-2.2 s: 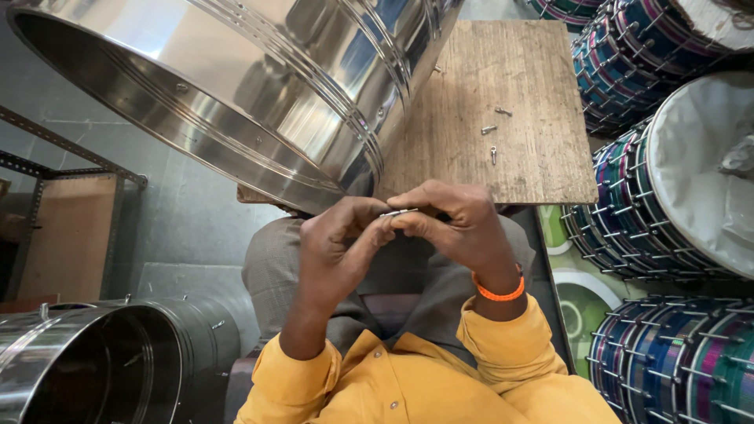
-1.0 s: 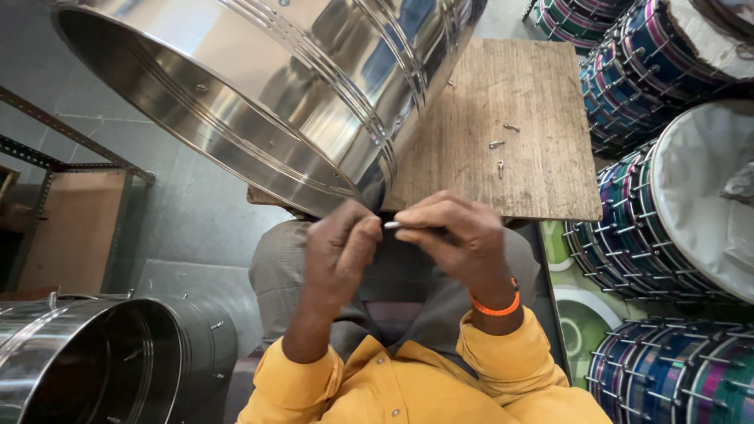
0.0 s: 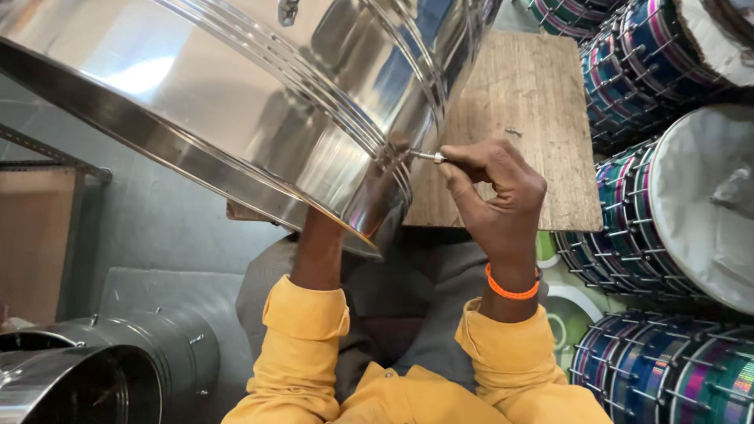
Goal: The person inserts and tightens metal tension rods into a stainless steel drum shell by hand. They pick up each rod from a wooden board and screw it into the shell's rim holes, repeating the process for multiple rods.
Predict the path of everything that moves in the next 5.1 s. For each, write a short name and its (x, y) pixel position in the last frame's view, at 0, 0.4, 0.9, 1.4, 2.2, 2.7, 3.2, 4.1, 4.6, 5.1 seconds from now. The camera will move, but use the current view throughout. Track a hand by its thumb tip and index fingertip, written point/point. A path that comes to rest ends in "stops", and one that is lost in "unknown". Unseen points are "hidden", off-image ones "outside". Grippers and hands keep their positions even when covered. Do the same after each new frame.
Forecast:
large stainless steel drum shell: (265, 104) (268, 104) (261, 103) (257, 103) (253, 105) (249, 106) (237, 112) (242, 112) stops
left hand: (402, 158)/(400, 139) (414, 169)/(414, 147) (417, 168)/(418, 147) (414, 170)/(421, 150) (419, 163)/(421, 144) (407, 164)/(420, 154) (389, 184)/(397, 154) (401, 172)/(415, 151) (401, 175)/(407, 155) (376, 160)/(401, 143)
right hand: (446, 162)/(450, 148) (436, 164)/(445, 148) (437, 163)/(444, 149) (432, 166)/(441, 150) (426, 169)/(437, 153) (423, 164)/(436, 153) (422, 164)/(433, 155) (418, 164)/(430, 156) stops

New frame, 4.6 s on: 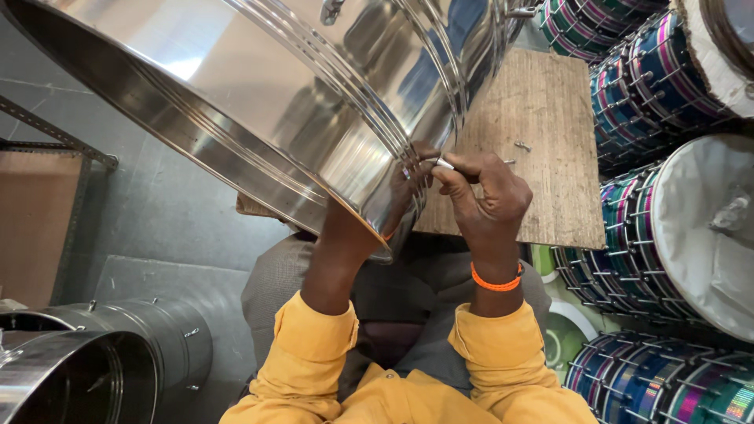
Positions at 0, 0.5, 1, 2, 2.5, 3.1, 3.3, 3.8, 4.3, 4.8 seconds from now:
large stainless steel drum shell: (280, 101) (279, 102) (280, 101) (312, 109) (311, 111) (316, 108) stops
small metal tension rod: (445, 164) (443, 166) (443, 163) (445, 163) (447, 160) (454, 156) (454, 155) (455, 155) (451, 155) (454, 149)
left hand: (417, 178)/(424, 159) (393, 161)/(418, 147) (411, 173)/(424, 155) (425, 162)/(436, 144) (417, 158)/(431, 132) (404, 152)/(415, 121) (422, 153)/(425, 128) (412, 157)/(416, 119) (414, 158)/(417, 118) (437, 137)/(440, 133)
right hand: (436, 166)/(450, 161) (433, 167)/(448, 160) (433, 165)/(448, 159) (453, 157)/(461, 143) (441, 168)/(447, 155) (446, 166)/(466, 160) (453, 154)/(455, 181) (444, 164)/(464, 161) (447, 165)/(456, 154) (442, 155)/(459, 155)

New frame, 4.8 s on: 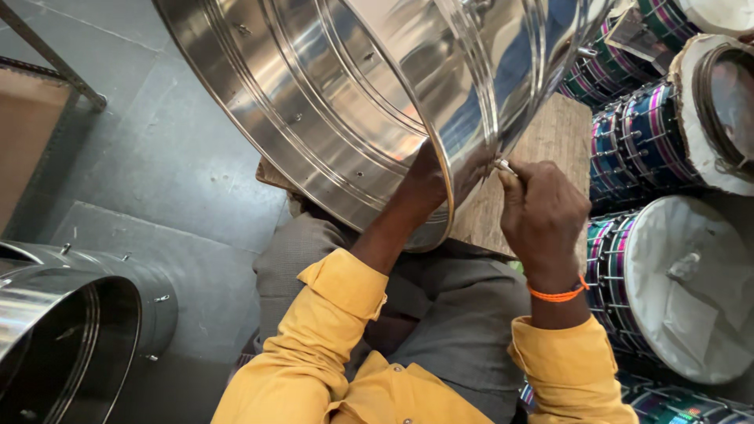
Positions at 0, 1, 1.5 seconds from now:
large stainless steel drum shell: (384, 97) (397, 86) (451, 97)
small metal tension rod: (504, 166) (492, 148) hidden
left hand: (489, 153)/(490, 150) (470, 222)/(456, 172) (455, 174)/(435, 123)
right hand: (499, 167)/(514, 170) (611, 223)/(601, 220) (598, 224)/(587, 221)

